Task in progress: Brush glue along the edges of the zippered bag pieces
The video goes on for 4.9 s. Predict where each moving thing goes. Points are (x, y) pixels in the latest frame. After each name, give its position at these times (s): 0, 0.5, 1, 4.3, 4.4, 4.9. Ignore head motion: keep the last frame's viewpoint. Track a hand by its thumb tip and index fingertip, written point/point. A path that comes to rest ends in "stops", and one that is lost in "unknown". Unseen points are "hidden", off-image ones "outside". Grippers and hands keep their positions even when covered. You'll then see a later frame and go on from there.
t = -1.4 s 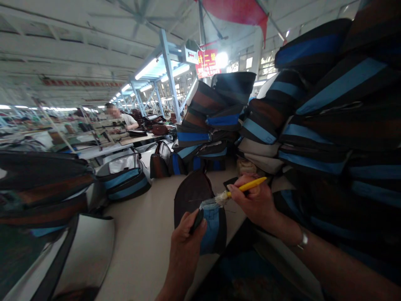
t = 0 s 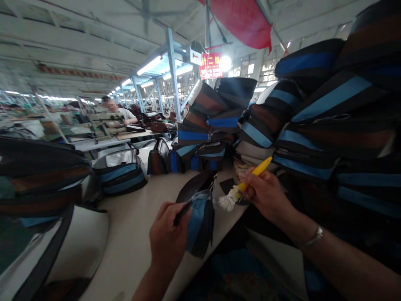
yellow-handled glue brush: (246, 183) (225, 201) (218, 210) (250, 170) (246, 171) (211, 183)
black bag piece with blue stripe: (197, 211) (179, 215) (174, 216) (179, 225) (184, 227) (184, 238)
left hand: (187, 211)/(187, 210) (151, 223)/(147, 229) (164, 221)/(160, 214) (177, 220)/(179, 214) (179, 220)/(182, 214) (179, 233)/(183, 229)
right hand: (239, 177)/(246, 186) (222, 189)/(233, 198) (214, 197)/(226, 208) (246, 168)/(247, 176) (236, 169)/(238, 175) (200, 188)/(204, 196)

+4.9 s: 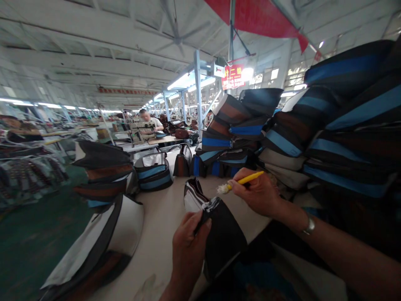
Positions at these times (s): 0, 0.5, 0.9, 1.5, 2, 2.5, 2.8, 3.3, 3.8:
yellow-handled glue brush: (240, 181) (244, 192) (231, 202) (237, 199) (221, 197) (241, 180) (232, 197) (235, 195) (227, 192)
black bag piece with blue stripe: (214, 227) (216, 229) (216, 229) (211, 223) (212, 223) (193, 222) (188, 223) (188, 220) (195, 229)
left hand: (210, 222)/(212, 220) (209, 224)/(211, 219) (211, 224)/(213, 219) (219, 229)/(223, 225) (229, 237)/(232, 230) (174, 233)/(171, 233) (195, 248)/(176, 239) (179, 224)/(162, 223) (181, 222)/(178, 215)
right hand: (230, 185)/(233, 192) (232, 190)/(237, 195) (225, 199)/(231, 207) (226, 198)/(234, 204) (225, 205)/(229, 208) (231, 175)/(238, 184) (227, 190)/(227, 192) (230, 191)/(231, 192) (218, 190)/(220, 196)

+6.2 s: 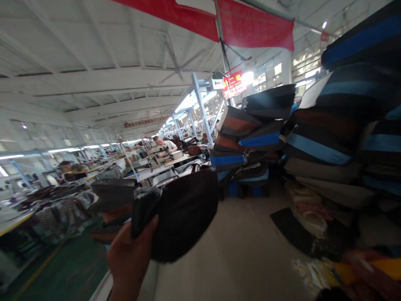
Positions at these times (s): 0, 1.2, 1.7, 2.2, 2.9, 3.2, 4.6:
black bag piece with blue stripe: (177, 214) (196, 168) stops
black bag piece with brown stripe: (128, 284) outside (129, 285) (205, 263) (208, 255) (210, 262) (212, 263)
left hand: (156, 216)/(149, 221) outside outside outside outside outside outside

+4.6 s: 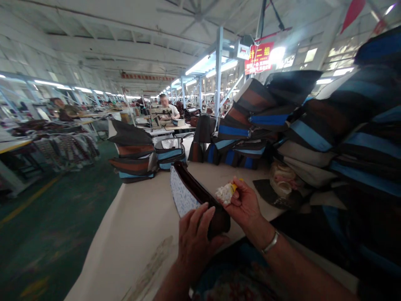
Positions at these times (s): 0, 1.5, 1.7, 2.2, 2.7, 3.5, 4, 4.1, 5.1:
yellow-handled glue brush: (229, 191) (274, 200) (283, 177) (282, 176) (260, 186) (307, 177) (276, 179) (259, 193) (294, 174)
black bag piece with brown stripe: (197, 202) (202, 203) (213, 204) (227, 206) (227, 208) (227, 206) (227, 203) (226, 203) (226, 196)
left hand: (223, 232)/(209, 209) (220, 209)/(220, 209) (228, 208)/(228, 208) (236, 212)/(234, 218) (236, 215)/(232, 221) (232, 212)/(236, 206) (244, 219)/(245, 219) (244, 219)/(245, 221) (202, 193)/(197, 190)
right hand: (233, 178)/(236, 187) (278, 188)/(277, 195) (279, 171)/(279, 177) (263, 183)/(262, 185) (256, 190)/(254, 192) (288, 178)/(287, 185) (259, 185)/(269, 195) (255, 188)/(264, 196) (286, 173)/(291, 177)

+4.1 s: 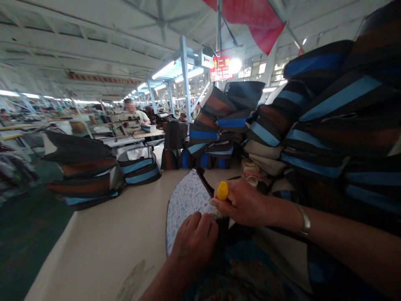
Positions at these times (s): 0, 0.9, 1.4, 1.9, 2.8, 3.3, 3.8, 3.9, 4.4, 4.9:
yellow-handled glue brush: (220, 197) (258, 170) (256, 179) (264, 179) (217, 162) (229, 159) (251, 168) (247, 168) (228, 176) (209, 190)
black bag piece with brown stripe: (195, 213) (200, 203) (203, 199) (206, 195) (208, 207) (205, 208) (181, 202) (181, 200) (184, 201) (187, 212)
left hand: (212, 226)/(214, 227) (174, 206)/(169, 204) unknown
right hand: (216, 193)/(225, 199) (252, 170)/(256, 173) (254, 179)/(253, 180) (258, 174)/(264, 184) (213, 162)/(212, 167) (222, 158)/(221, 166) (245, 164)/(244, 167) (243, 165)/(242, 168) (221, 176)/(222, 182) (208, 189)/(207, 190)

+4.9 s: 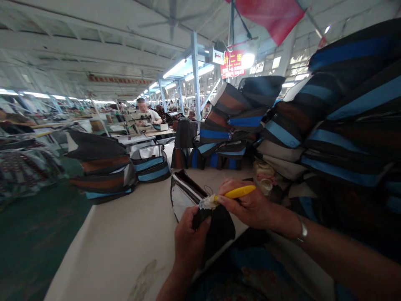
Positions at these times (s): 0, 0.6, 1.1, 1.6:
yellow-handled glue brush: (227, 196) (224, 188) (218, 187) (234, 183)
black bag piece with brown stripe: (200, 216) (200, 214) (200, 213) (184, 221)
left hand: (207, 218)/(204, 210) (214, 221)/(217, 217) (219, 226)/(221, 225) (167, 232)/(160, 240)
right hand: (225, 195)/(224, 196) (217, 192)/(222, 200) (209, 193)/(218, 199) (230, 175)/(230, 181)

